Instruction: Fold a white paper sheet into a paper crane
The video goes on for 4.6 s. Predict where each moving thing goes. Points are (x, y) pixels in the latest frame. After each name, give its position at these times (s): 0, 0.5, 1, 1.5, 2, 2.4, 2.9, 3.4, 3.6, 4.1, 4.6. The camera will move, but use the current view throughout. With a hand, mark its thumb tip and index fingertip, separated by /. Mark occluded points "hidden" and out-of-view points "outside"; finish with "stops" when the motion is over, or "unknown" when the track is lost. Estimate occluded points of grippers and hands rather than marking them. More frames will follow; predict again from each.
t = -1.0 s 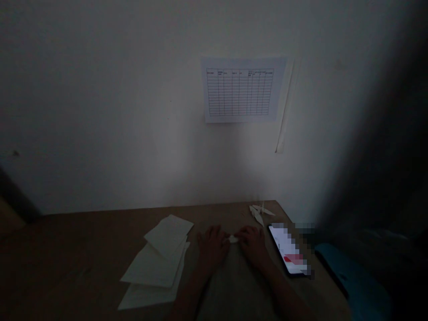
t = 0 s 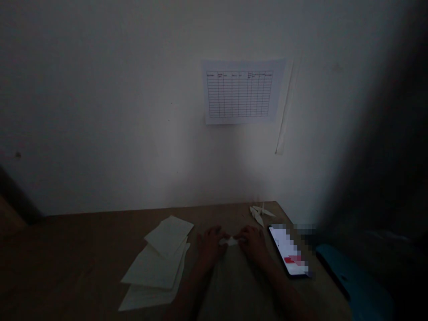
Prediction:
left hand: (223, 247)/(228, 237) (219, 248)/(226, 237) (223, 247)/(227, 236) (224, 247)/(227, 237) (223, 248)/(228, 237) (223, 247)/(229, 237) (223, 248)/(229, 238) (223, 242)/(221, 225) (224, 239)/(224, 236) (227, 238)/(230, 237) (227, 240)/(229, 237)

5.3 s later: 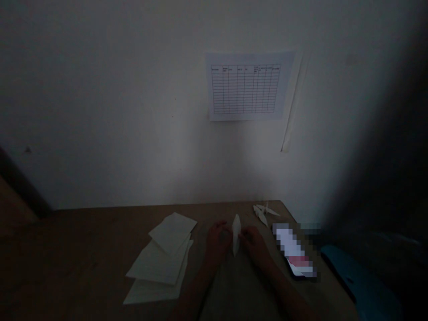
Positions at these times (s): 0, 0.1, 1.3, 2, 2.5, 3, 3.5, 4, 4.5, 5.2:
partly folded white paper crane: (236, 234) (236, 234) (237, 234) (238, 232) (238, 231) (239, 233) (237, 237) (234, 241) stops
left hand: (228, 236)/(231, 231) (229, 236)/(231, 232) (232, 237)/(232, 236) (232, 237)/(233, 236) (234, 239)/(236, 234) (230, 237)/(234, 236) (230, 236)/(232, 236) (229, 238)/(232, 239) stops
right hand: (242, 235)/(240, 235) (242, 235)/(241, 235) (239, 237)/(241, 240) (242, 237)/(239, 238) (244, 234)/(240, 234) (246, 231)/(247, 226) (246, 236)/(241, 236) (244, 241)/(237, 239) (242, 239)/(239, 241) (243, 242)/(239, 244)

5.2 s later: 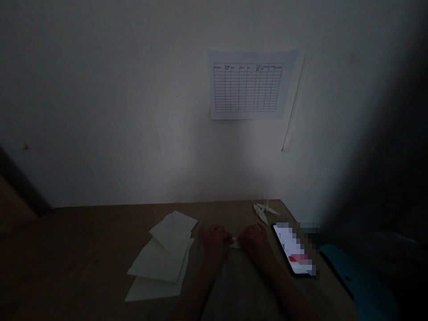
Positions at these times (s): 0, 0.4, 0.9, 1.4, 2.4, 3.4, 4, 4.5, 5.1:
right hand: (243, 241)/(239, 242) (241, 242)/(238, 242) (238, 241)/(239, 243) (241, 241)/(242, 243) (246, 238)/(244, 239) (245, 236)/(247, 238) (249, 235)/(245, 238) (247, 234)/(244, 232) (244, 238)/(242, 239)

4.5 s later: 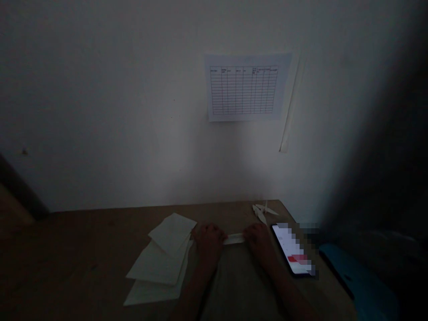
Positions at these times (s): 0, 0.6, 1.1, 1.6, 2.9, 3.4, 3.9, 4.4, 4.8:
partly folded white paper crane: (234, 239) (237, 242) (236, 242) (237, 241) (236, 241) (234, 239) (234, 237) (236, 229) (241, 233)
right hand: (246, 235)/(243, 234) (243, 239)/(241, 240) (244, 239)/(242, 240) (244, 238)/(243, 240) (246, 237)/(244, 239) (246, 236)/(248, 240) (249, 234)/(249, 237) (250, 234)/(247, 226) (249, 234)/(243, 229)

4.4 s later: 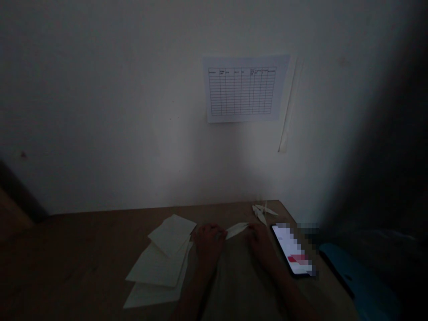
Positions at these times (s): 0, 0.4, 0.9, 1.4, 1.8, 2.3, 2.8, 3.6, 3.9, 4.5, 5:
partly folded white paper crane: (236, 230) (241, 234) (238, 234) (239, 234) (238, 235) (238, 234) (240, 233) (240, 233) (238, 237) (238, 239) (238, 242)
left hand: (221, 232)/(223, 233) (231, 240)/(233, 241) (232, 242)/(234, 242) (228, 239)/(232, 237) (231, 237)/(232, 236) (231, 238)/(232, 237) (233, 238)/(234, 237) (229, 236)/(233, 236) (227, 237)/(231, 237) (231, 239)/(232, 237) (232, 239)/(233, 239)
right hand: (250, 235)/(247, 227) (249, 234)/(243, 230) (245, 235)/(239, 230) (242, 236)/(240, 236) (241, 237)/(240, 240) (239, 238)/(241, 243) (236, 237)/(236, 239) (244, 234)/(245, 232) (246, 236)/(242, 227) (244, 236)/(241, 235) (244, 238)/(242, 238)

